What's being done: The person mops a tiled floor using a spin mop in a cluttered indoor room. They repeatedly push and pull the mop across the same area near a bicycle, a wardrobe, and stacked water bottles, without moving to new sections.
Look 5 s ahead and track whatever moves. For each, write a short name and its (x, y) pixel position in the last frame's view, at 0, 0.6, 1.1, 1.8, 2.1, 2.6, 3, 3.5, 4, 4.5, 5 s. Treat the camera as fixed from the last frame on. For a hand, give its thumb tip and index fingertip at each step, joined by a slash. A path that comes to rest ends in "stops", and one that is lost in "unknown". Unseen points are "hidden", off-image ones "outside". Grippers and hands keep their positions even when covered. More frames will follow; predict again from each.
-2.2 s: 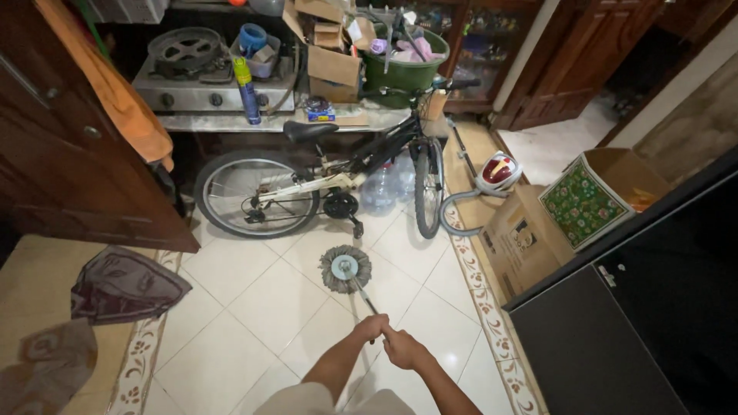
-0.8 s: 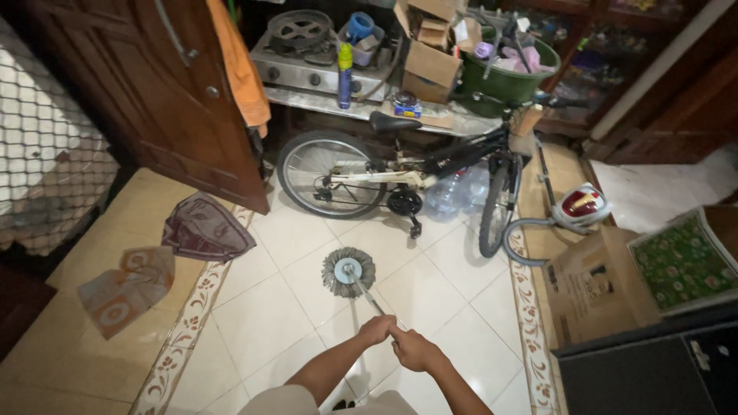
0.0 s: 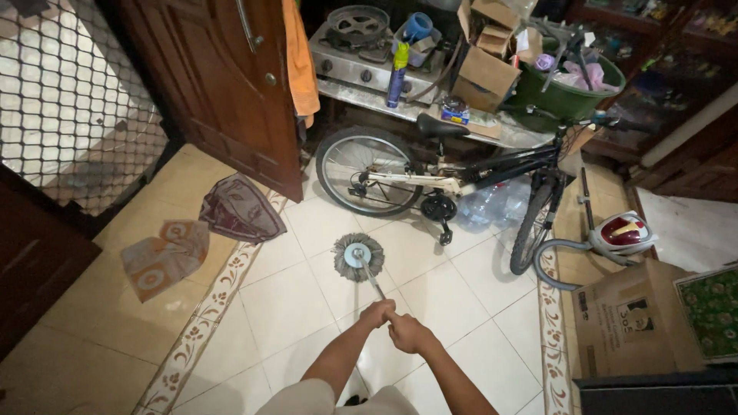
spin mop with grey round head: (359, 257) (356, 260) (360, 256) (353, 249) (337, 244) (326, 252) (325, 254) (322, 250) (334, 253) (359, 252) (391, 253)
left hand: (389, 313)/(388, 313) (397, 317)/(398, 320) (399, 315)/(399, 311) (394, 302)/(395, 304) (384, 285)/(383, 293) (373, 285)/(376, 287) (377, 283)/(384, 282) (378, 286)/(383, 285) (385, 274)/(392, 272) (406, 285)/(408, 297) (446, 288)/(446, 294)
right hand: (393, 327)/(386, 322) (404, 334)/(398, 326) (412, 328)/(408, 324) (404, 315)/(399, 311) (392, 301)/(384, 295) (379, 297)/(368, 289) (382, 298)/(375, 287) (380, 301)/(371, 292) (391, 295)/(381, 283) (415, 307)/(408, 297) (448, 306)/(444, 293)

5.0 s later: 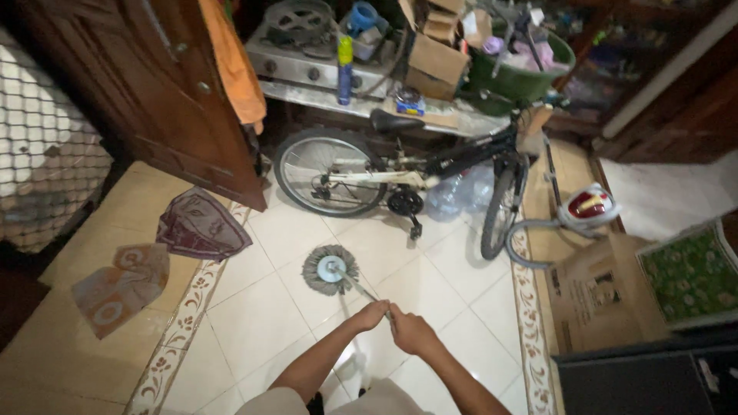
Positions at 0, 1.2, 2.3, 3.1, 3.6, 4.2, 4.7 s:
spin mop with grey round head: (332, 270) (356, 255) (415, 300) (465, 333) (477, 334) (474, 329) (470, 331)
left hand: (394, 298)/(398, 303) (402, 323)/(396, 333) (451, 384)/(447, 388) outside (486, 395)/(485, 405) (493, 404)/(492, 412) (499, 410)/(486, 414)
right hand: (391, 322)/(388, 308) (391, 347)/(395, 342) (445, 407)/(450, 401) outside (479, 409)/(483, 401) outside/(495, 407) outside

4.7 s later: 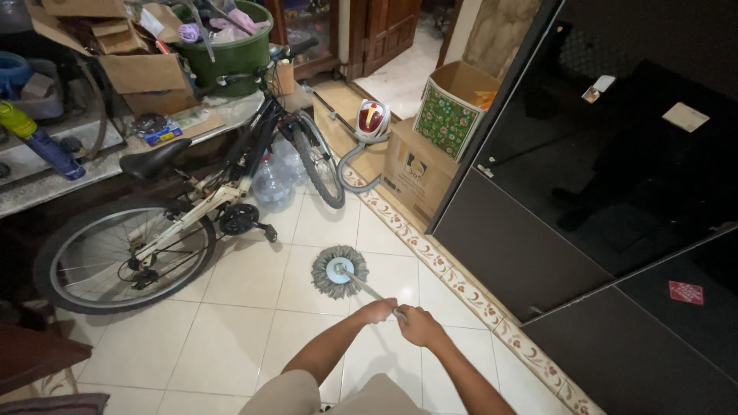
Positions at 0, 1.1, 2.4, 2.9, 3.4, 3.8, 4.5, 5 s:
spin mop with grey round head: (340, 272) (339, 273) (338, 281) (324, 281) (295, 285) (275, 297) (247, 295) (247, 293)
left hand: (396, 302)/(393, 312) (389, 306)/(388, 315) (397, 310)/(396, 320) (394, 309)/(392, 318) (369, 302)/(370, 312) (347, 309)/(350, 318) (321, 307)/(324, 323) (313, 295)/(316, 309)
right hand: (399, 316)/(394, 311) (390, 326)/(386, 321) (416, 330)/(407, 322) (406, 333)/(400, 336) (374, 321)/(370, 313) (350, 332)/(345, 327) (323, 331)/(319, 325) (325, 309)/(330, 313)

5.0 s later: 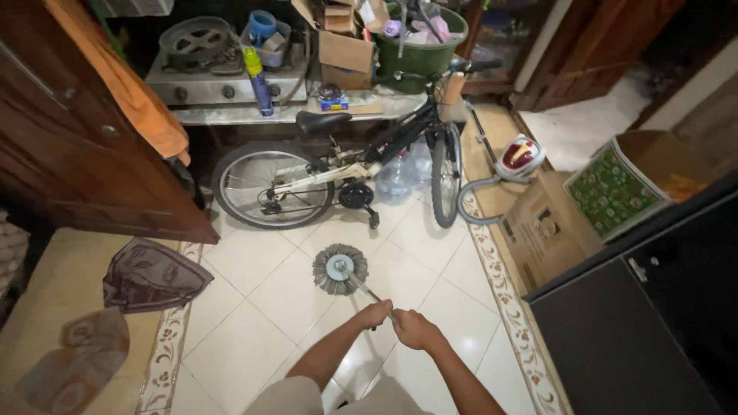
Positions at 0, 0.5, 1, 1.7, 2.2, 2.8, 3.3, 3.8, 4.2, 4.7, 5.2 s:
spin mop with grey round head: (340, 269) (334, 271) (322, 274) (290, 278) (266, 287) (227, 308) (195, 317) (176, 319) (175, 328) (176, 331) (172, 339)
left hand: (391, 302)/(388, 315) (384, 309)/(386, 309) (380, 295)/(381, 305) (344, 295)/(349, 304) (324, 303)/(331, 324) (305, 307)/(311, 334) (268, 315)/(271, 341) (245, 315)/(257, 326) (239, 307)/(251, 316) (247, 318)/(256, 330) (253, 317)/(262, 326)
right hand: (396, 321)/(398, 328) (397, 317)/(395, 317) (386, 312)/(379, 308) (352, 312)/(342, 303) (334, 327)/(328, 321) (313, 329)/(315, 325) (274, 337)/(269, 328) (254, 337)/(246, 329) (240, 328)/(237, 327) (256, 332)/(244, 333) (258, 332)/(244, 333)

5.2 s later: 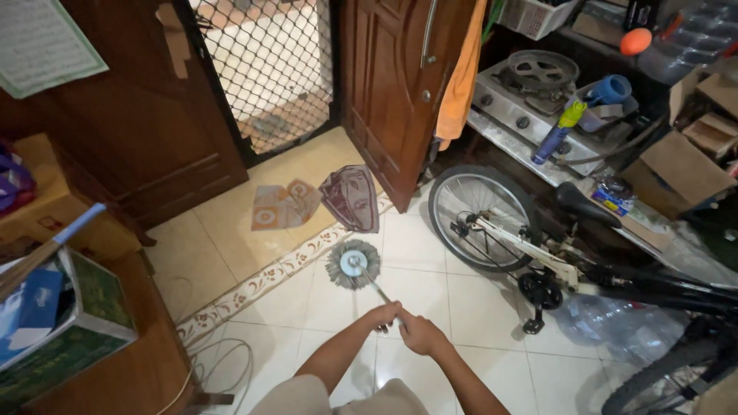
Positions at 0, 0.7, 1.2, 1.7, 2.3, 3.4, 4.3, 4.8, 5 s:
spin mop with grey round head: (354, 264) (358, 270) (361, 261) (376, 262) (411, 263) (449, 282) (510, 392) outside outside
left hand: (401, 306)/(398, 317) (407, 306)/(408, 318) (407, 299)/(409, 308) (429, 308)/(429, 318) (458, 322)/(451, 332) (475, 373)/(461, 379) outside outside outside
right hand: (401, 326)/(392, 314) (411, 328)/(403, 320) (413, 320)/(406, 311) (426, 330)/(421, 321) (458, 344)/(456, 344) (462, 393)/(463, 391) outside outside outside

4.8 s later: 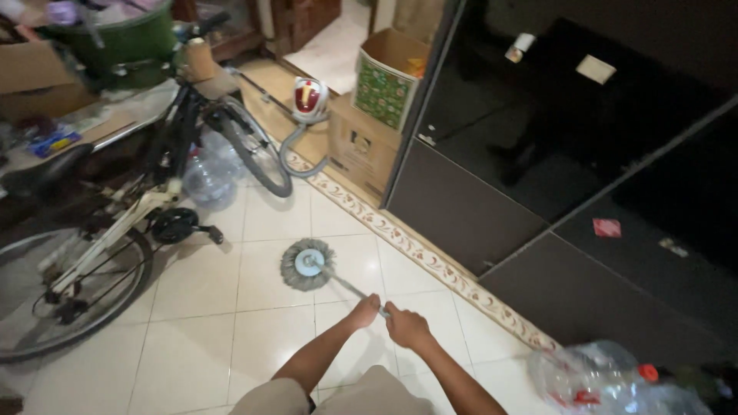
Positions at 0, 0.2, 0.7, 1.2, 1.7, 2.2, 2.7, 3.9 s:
spin mop with grey round head: (309, 264) (324, 257) (375, 264) (419, 277) (432, 258) (428, 262) (422, 263) (415, 254)
left hand: (382, 293)/(381, 305) (398, 294)/(397, 302) (435, 310)/(434, 318) (458, 331)/(455, 341) (464, 330)/(453, 332) (460, 319)/(454, 330) (458, 324)/(452, 332) (450, 320)/(441, 328)
right hand: (389, 318)/(388, 313) (401, 321)/(399, 315) (443, 333)/(442, 327) (462, 354)/(461, 342) (450, 343)/(456, 340) (461, 333)/(462, 328) (454, 335)/(455, 328) (439, 339)/(441, 321)

